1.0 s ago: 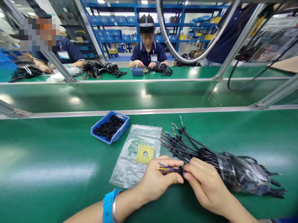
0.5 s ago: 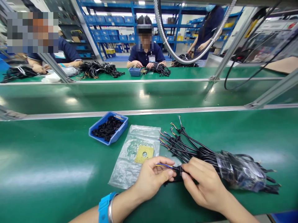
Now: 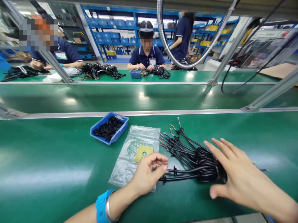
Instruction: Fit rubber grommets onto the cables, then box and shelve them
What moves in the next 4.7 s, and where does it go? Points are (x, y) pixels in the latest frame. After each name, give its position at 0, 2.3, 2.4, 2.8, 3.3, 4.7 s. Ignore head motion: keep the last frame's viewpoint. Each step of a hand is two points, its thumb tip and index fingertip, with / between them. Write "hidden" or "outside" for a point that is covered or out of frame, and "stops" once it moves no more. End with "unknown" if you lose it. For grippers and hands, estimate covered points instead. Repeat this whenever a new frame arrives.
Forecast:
plastic-wrapped black cable bundle with grommets: (219, 166) outside outside outside outside outside
left hand: (169, 168)/(168, 163) outside outside outside outside outside
right hand: (207, 185)/(205, 144) outside outside outside outside outside

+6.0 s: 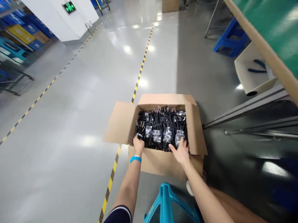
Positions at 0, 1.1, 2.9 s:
tied black cable bundle: (140, 134) (136, 116) (141, 130)
left hand: (143, 137)/(139, 135) (141, 118)/(134, 115) (142, 134)/(136, 124)
right hand: (171, 145)/(181, 139) (176, 153)/(184, 140) (194, 165)/(196, 163)

